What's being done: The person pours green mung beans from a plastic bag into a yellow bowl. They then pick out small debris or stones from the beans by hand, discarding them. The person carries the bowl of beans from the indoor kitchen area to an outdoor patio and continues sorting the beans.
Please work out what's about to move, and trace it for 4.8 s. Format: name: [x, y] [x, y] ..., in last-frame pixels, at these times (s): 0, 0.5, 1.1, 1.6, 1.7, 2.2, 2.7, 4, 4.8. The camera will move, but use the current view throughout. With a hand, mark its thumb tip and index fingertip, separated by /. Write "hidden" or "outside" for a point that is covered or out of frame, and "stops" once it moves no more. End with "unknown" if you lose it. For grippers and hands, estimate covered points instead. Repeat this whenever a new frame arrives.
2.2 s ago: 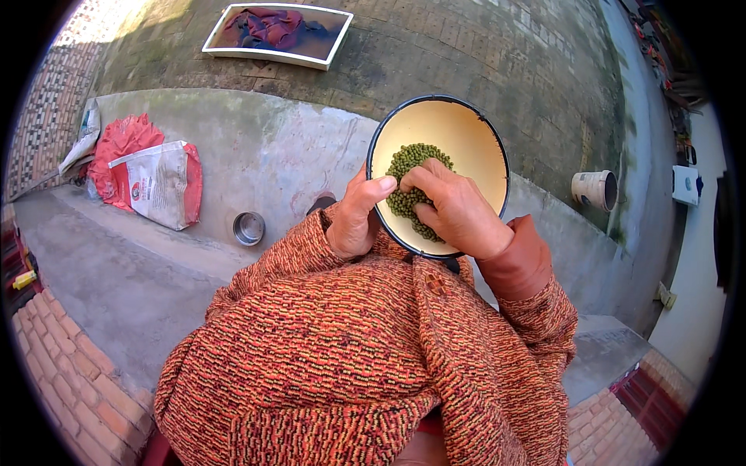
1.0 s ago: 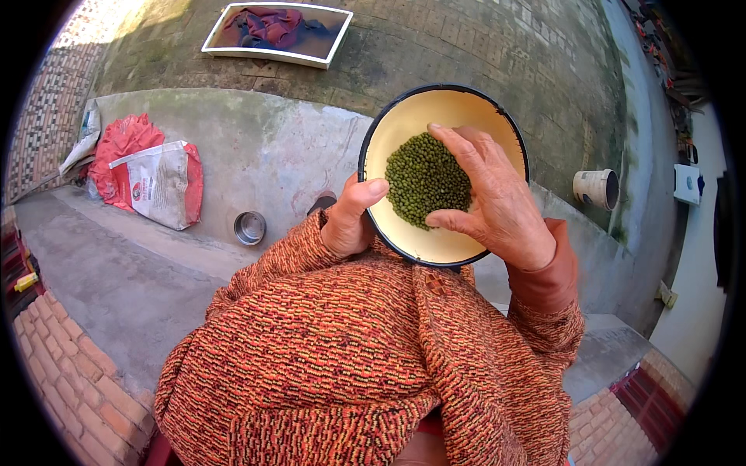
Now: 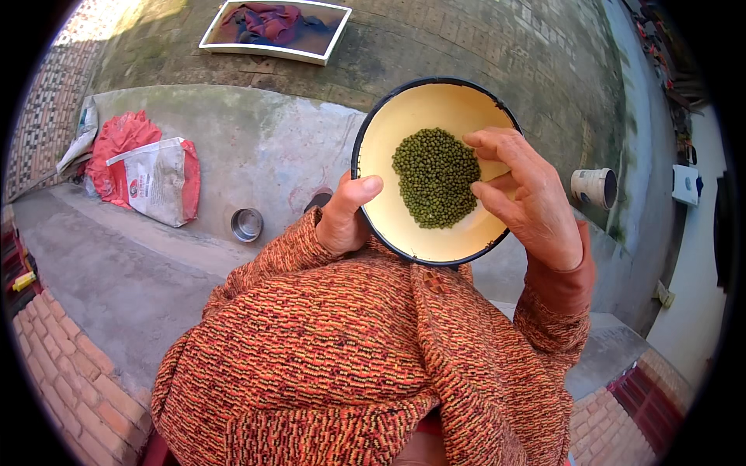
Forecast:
yellow enamel bowl of mung beans: [438, 171] [446, 168] [443, 168] [448, 171] [444, 172] [435, 166] hidden [565, 211] [540, 178]
right hand: [482, 187]/[471, 139] [438, 196]/[421, 178] [511, 170]/[492, 139] [431, 209]/[414, 172] [442, 195]/[431, 183] [487, 165]/[469, 144] [534, 163]/[521, 143] [590, 212]/[586, 193] [592, 218]/[598, 207]

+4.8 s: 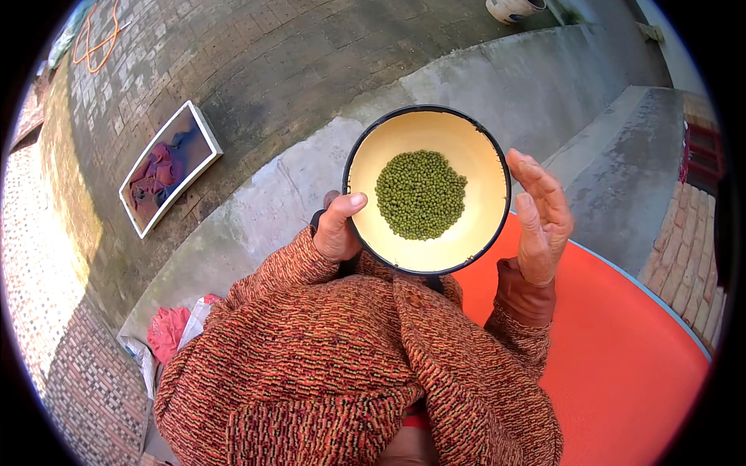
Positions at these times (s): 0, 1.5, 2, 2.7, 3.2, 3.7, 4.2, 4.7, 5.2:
yellow enamel bowl of mung beans: [427, 190] [524, 278] [531, 257] [546, 259] [553, 276] [562, 294] [565, 307] [562, 337] [553, 390]
orange mesh door curtain: [606, 355] [606, 355] [603, 367] [542, 407] [492, 439] [475, 458] outside [430, 462] [443, 462]
left hand: [359, 192]/[395, 171] [516, 261]/[513, 259] [523, 237]/[518, 233] [550, 242]/[538, 237] [562, 261]/[549, 254] [576, 283]/[563, 275] [580, 293]/[566, 289] [578, 324]/[566, 322] [567, 382]/[557, 378]
right hand: [521, 194]/[522, 167] [540, 306]/[529, 281] [577, 278]/[591, 271] [552, 320]/[551, 322] [517, 380]/[525, 385] [518, 407]/[519, 413] [497, 431]/[497, 437] [461, 463]/outside outside

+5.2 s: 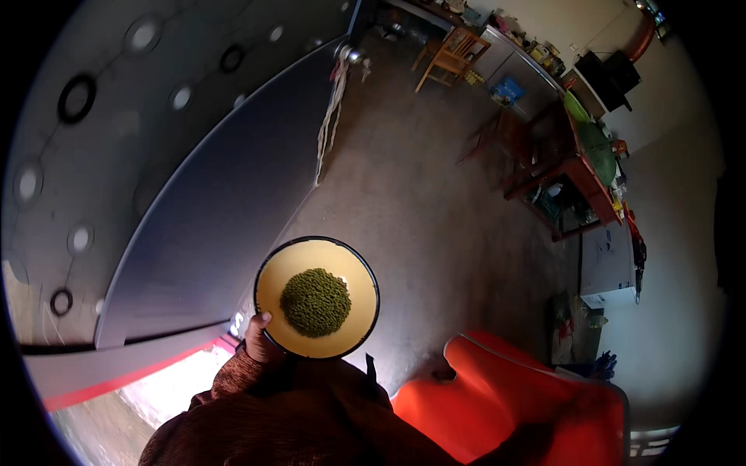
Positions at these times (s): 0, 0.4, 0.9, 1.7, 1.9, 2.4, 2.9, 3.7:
yellow enamel bowl of mung beans: [317, 297] [380, 175] [432, 104] [434, 42] [432, 35] [435, 16] [418, 5] outside
orange mesh door curtain: [525, 402] [502, 349] hidden hidden hidden hidden hidden hidden
left hand: [264, 312]/[287, 290] [340, 172]/[358, 171] [407, 97]/[415, 102] [420, 40]/[423, 43] [420, 31]/[421, 35] [428, 11]/[425, 15] outside/[412, 5] outside
right hand: [566, 377]/[581, 368] [478, 294]/[490, 290] [473, 287]/[474, 290] [496, 92]/[498, 86] [499, 95]/[500, 97] [474, 45]/[471, 47] [429, 9]/[425, 12] outside

